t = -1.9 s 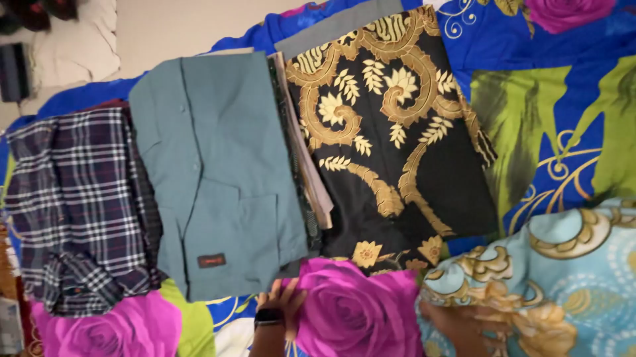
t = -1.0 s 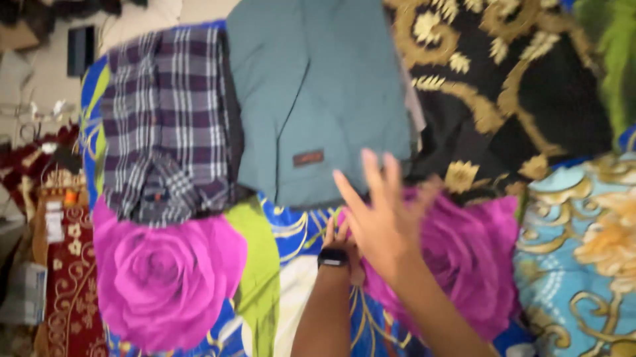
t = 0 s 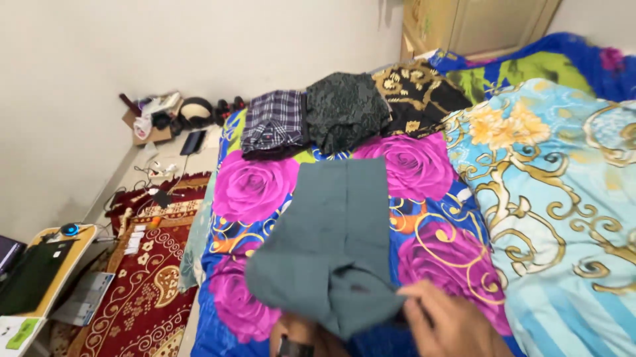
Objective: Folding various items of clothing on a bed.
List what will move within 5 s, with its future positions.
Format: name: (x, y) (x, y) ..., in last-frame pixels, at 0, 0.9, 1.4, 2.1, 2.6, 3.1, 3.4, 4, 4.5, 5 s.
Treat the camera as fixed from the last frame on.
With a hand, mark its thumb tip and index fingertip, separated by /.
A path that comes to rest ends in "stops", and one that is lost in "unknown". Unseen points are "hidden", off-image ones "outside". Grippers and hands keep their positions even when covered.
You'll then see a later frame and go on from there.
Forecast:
teal short-sleeved shirt: (333, 243) (373, 268) (371, 248) (404, 242) (348, 271) (396, 287) (375, 284) (355, 293) (379, 278) (376, 281)
left hand: (322, 242)/(308, 226) (326, 196)/(349, 155) (349, 257)/(300, 230) (241, 249)/(238, 236) (143, 306)/(138, 304) (220, 282)/(210, 281) (215, 300)/(207, 297) (269, 269)/(259, 267) (270, 254)/(260, 252) (255, 277)/(246, 268)
right hand: (420, 341)/(415, 327) (363, 258)/(360, 171) (398, 195)/(371, 183) (482, 148)/(467, 146) (471, 188)/(451, 187) (557, 218)/(536, 211) (541, 204)/(525, 199) (463, 334)/(438, 309) (484, 219)/(476, 214) (481, 221)/(482, 206)

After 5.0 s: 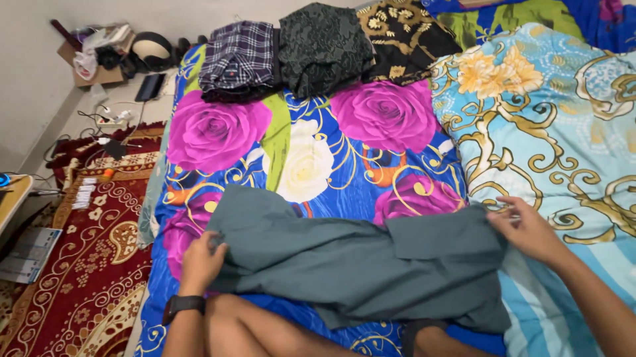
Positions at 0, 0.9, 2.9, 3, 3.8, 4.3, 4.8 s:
teal short-sleeved shirt: (363, 266) (370, 266) (481, 212) (361, 233) (364, 206) (357, 199) (358, 198)
left hand: (226, 245)/(218, 233) (248, 260)/(243, 239) (129, 136)/(101, 121) (151, 120)/(125, 106) (220, 258)/(196, 246) (207, 262)/(196, 233) (205, 258)/(181, 241)
right hand: (492, 219)/(497, 201) (479, 223)/(479, 210) unknown

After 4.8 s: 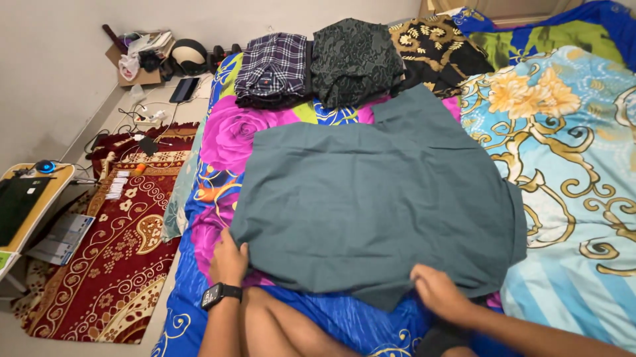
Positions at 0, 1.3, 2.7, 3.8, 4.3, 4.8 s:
teal short-sleeved shirt: (383, 203) (379, 239) stops
left hand: (246, 245)/(226, 228) (231, 287)/(212, 256) (357, 166)/(355, 149) (275, 165)/(271, 149) (340, 164)/(336, 145) (319, 159)/(316, 139)
right hand: (417, 283)/(412, 277) (457, 321)/(460, 312) (419, 172)/(420, 161) (339, 172)/(341, 160) stops

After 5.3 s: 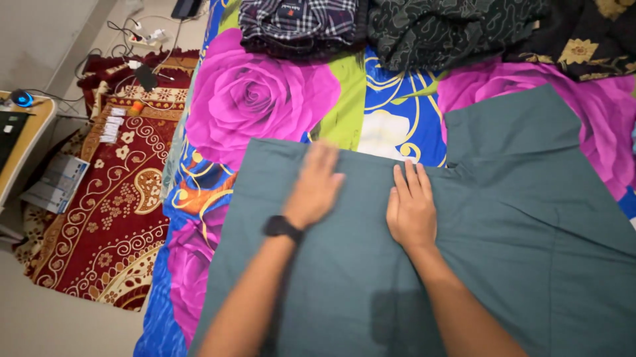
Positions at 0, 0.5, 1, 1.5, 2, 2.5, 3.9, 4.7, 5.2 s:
left hand: (339, 176)/(332, 144) (308, 175)/(299, 143) (306, 175)/(296, 143) (303, 170)/(294, 139) (304, 169)/(295, 138) (307, 166)/(299, 135) (280, 239)/(265, 209) (291, 241)/(270, 212) (414, 284)/(419, 250)
right hand: (395, 190)/(397, 167) (396, 193)/(411, 163) (535, 225)/(559, 206) (436, 222)/(448, 190) (390, 243)/(404, 204) (578, 295)/(614, 263) (556, 316)/(593, 289) (562, 313)/(613, 292) (555, 306)/(604, 283)

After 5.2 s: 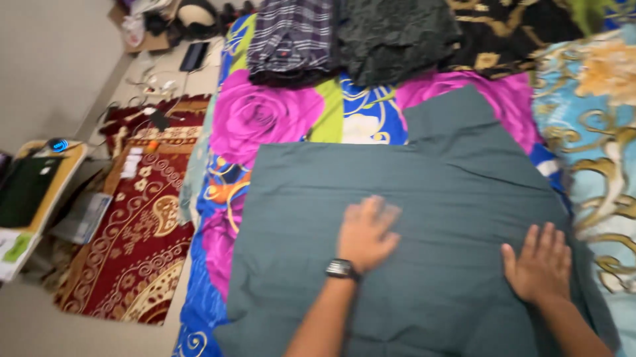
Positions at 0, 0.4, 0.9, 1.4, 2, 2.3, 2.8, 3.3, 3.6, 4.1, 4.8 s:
left hand: (391, 234)/(390, 208) (295, 215)/(281, 195) (297, 208)/(283, 186) (284, 207)/(271, 187) (285, 205)/(273, 185) (287, 206)/(274, 186) (311, 201)/(292, 179) (336, 223)/(328, 198) (273, 216)/(257, 195) stops
right hand: (506, 248)/(536, 224) (503, 252)/(534, 228) (502, 242)/(531, 218) (360, 248)/(360, 219) (358, 251)/(359, 221) (520, 244)/(545, 217) (528, 248)/(549, 224) (524, 245)/(542, 221) (515, 243)/(531, 222) (335, 199)/(337, 174) (414, 219)/(424, 194)

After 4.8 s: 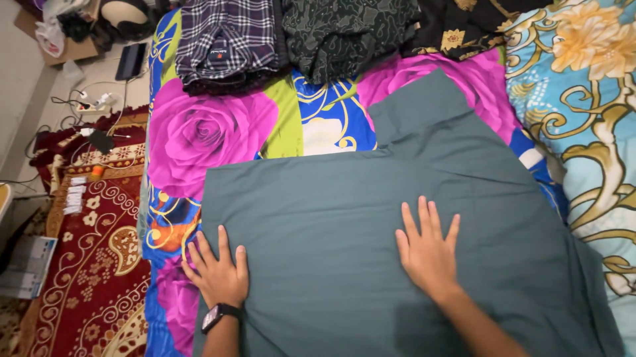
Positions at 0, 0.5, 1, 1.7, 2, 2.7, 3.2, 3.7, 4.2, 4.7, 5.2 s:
left hand: (241, 248)/(220, 227) (403, 198)/(395, 165) (238, 181)/(219, 162) (248, 185)/(229, 164) (312, 224)/(301, 194) (309, 229)/(300, 200) (326, 229)/(312, 204) (252, 272)/(225, 249) (351, 331)/(336, 275) (311, 351)/(273, 272) (314, 337)/(276, 265)
right hand: (399, 233)/(407, 204) (405, 234)/(411, 206) (400, 236)/(405, 209) (405, 233)/(410, 206) (403, 234)/(408, 208) (418, 194)/(420, 173) (383, 244)/(389, 214) (493, 256)/(512, 222) (433, 315)/(443, 267) (402, 289)/(411, 250) (493, 247)/(522, 218)

